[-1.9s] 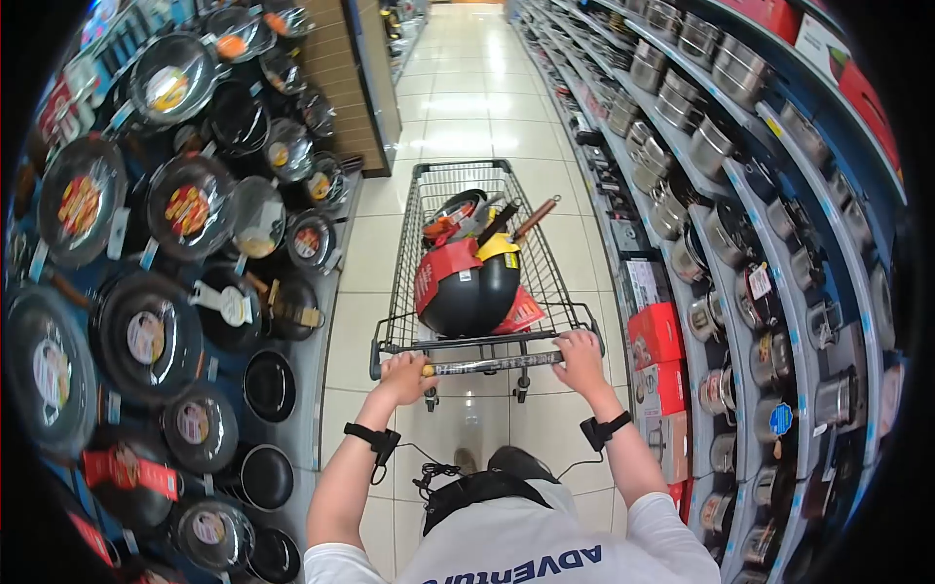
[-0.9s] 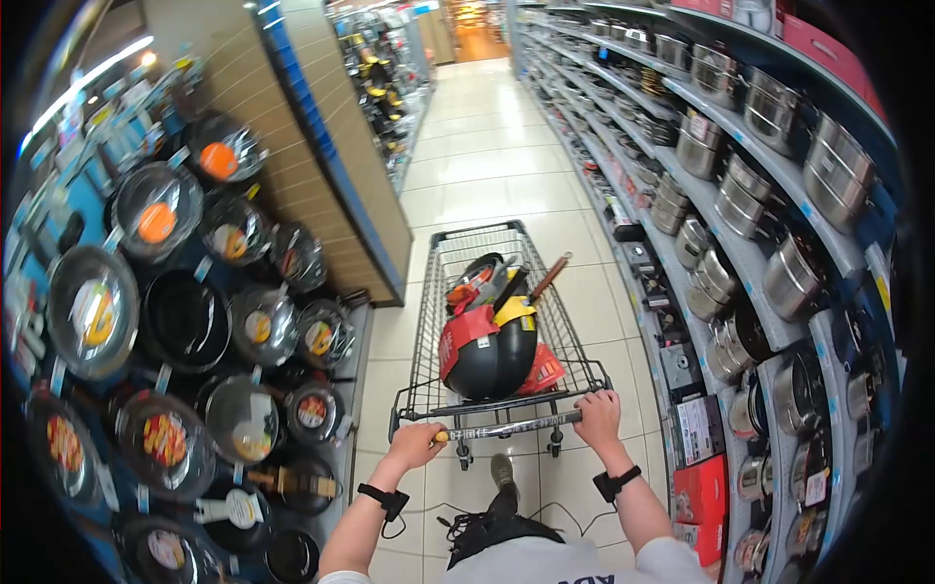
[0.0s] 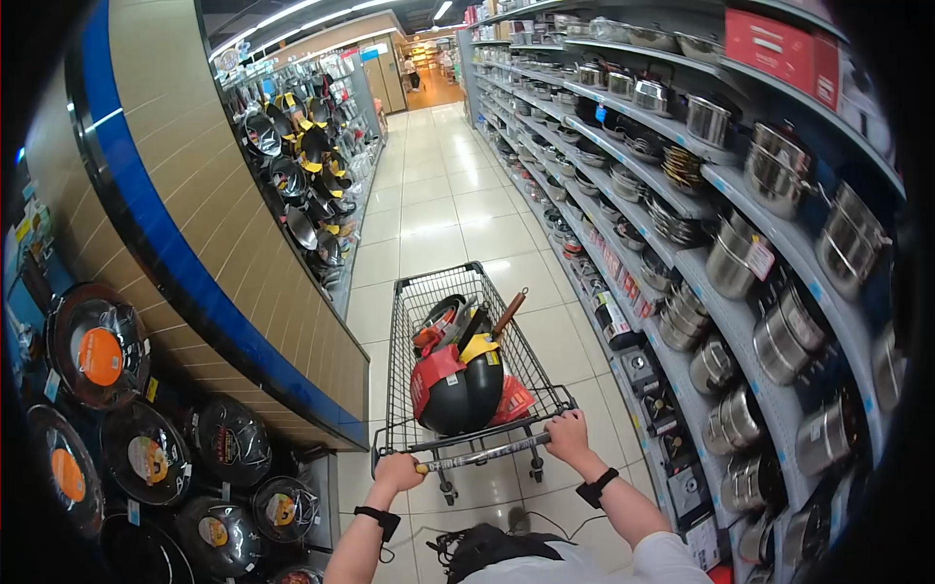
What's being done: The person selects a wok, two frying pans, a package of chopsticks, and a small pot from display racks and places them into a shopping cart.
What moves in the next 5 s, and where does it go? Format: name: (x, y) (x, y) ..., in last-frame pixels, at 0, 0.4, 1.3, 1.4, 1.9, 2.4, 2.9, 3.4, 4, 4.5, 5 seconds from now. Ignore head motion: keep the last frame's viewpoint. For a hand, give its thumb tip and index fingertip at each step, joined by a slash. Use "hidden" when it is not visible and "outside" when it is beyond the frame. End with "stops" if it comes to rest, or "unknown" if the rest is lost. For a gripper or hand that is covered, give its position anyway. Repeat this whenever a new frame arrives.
wire shopping cart: (460, 365) (448, 290) (432, 212) (430, 205) (417, 179) (411, 160) (408, 148) (401, 148) (394, 143) (394, 136) (392, 132)
left hand: (424, 473)/(418, 470) (422, 379)/(418, 380) (413, 265)/(410, 268) (411, 253)/(408, 256) (410, 216)/(408, 218) (407, 187)/(407, 189) (406, 173)/(405, 174) (400, 169)/(400, 170) (390, 163)/(390, 165) (389, 157)/(389, 158) (389, 150)/(388, 152)
right hand: (549, 442)/(548, 432) (520, 191)/(533, 158) (454, 77)/(453, 70) (443, 85)/(443, 83) (463, 192)/(468, 195) (450, 167)/(457, 169) (441, 150)/(446, 154) (437, 152)/(443, 155) (427, 146)/(430, 148) (420, 137)/(423, 139) (419, 134)/(423, 136)

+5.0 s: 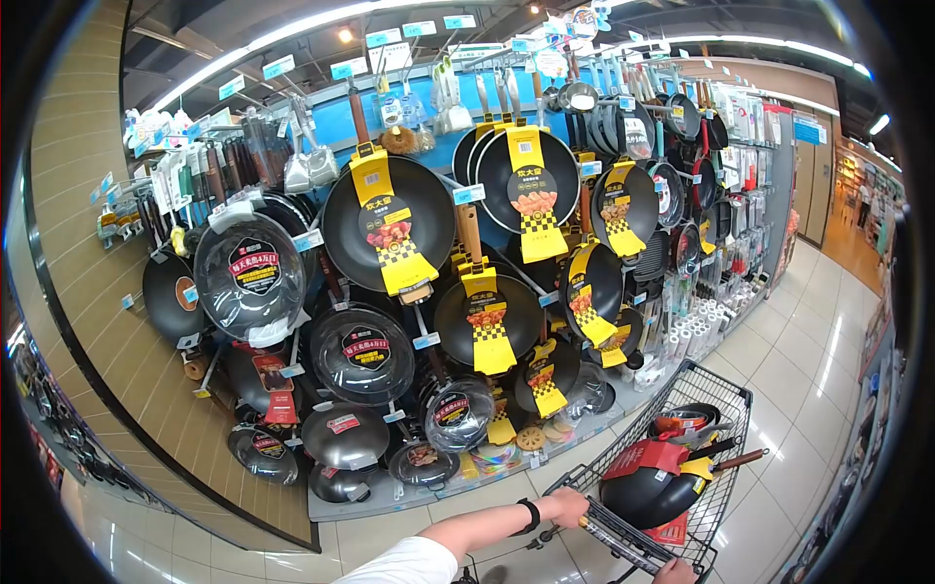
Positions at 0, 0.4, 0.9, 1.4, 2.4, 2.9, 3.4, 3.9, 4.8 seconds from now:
wire shopping cart: (665, 467) (678, 440) (694, 407) (719, 385) (741, 367) (744, 364) (751, 352) (755, 337) (773, 315)
left hand: (572, 520)/(571, 516) (597, 495)/(597, 492) (623, 463)/(621, 462) (651, 439)/(650, 437) (691, 413)/(689, 412) (697, 405)/(695, 404) (703, 394)/(700, 394) (716, 373)/(714, 373) (749, 335)/(748, 327)
right hand: (674, 557)/(674, 565) (697, 530)/(699, 533) (716, 495)/(716, 504) (738, 464)/(737, 477) (769, 439)/(767, 447) (770, 434)/(769, 440) (774, 420)/(774, 427) (782, 399)/(782, 405) (792, 371)/(792, 380)

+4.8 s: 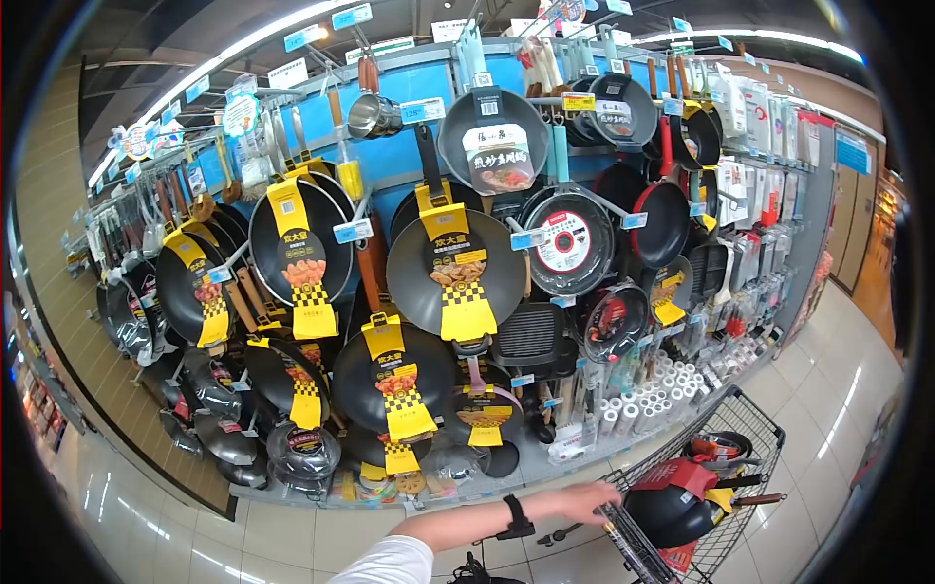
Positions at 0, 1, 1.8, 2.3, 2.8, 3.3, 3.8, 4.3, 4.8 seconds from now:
wire shopping cart: (687, 489) hidden hidden (731, 472) (746, 448) (760, 428) (769, 414) (788, 365) (788, 365)

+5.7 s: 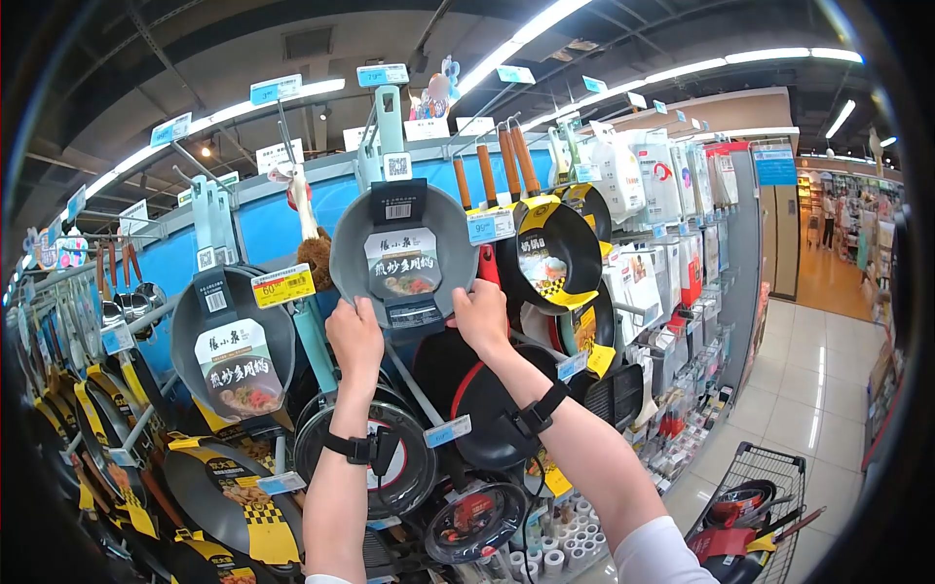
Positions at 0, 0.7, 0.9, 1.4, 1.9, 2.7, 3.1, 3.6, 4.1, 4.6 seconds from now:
wire shopping cart: (742, 529) (742, 529) (742, 529) (742, 529) (742, 529) (742, 529) (742, 529) (775, 529) (748, 555) (745, 563)
small gray pot with mint handle: (403, 257) (413, 346) (461, 393) (716, 528) (791, 429) (747, 480) (740, 494) stops
left hand: (360, 295)/(360, 311) (357, 385)/(365, 387) (387, 417)/(393, 418) (686, 492)/(680, 493) (692, 578)/(702, 552) outside outside outside outside outside
right hand: (460, 292)/(457, 298) (479, 396)/(481, 411) (590, 497)/(602, 472) (823, 493)/(827, 476) (812, 474)/(818, 472) (757, 493)/(758, 494) (749, 499)/(755, 496) (781, 509)/(786, 506) unknown

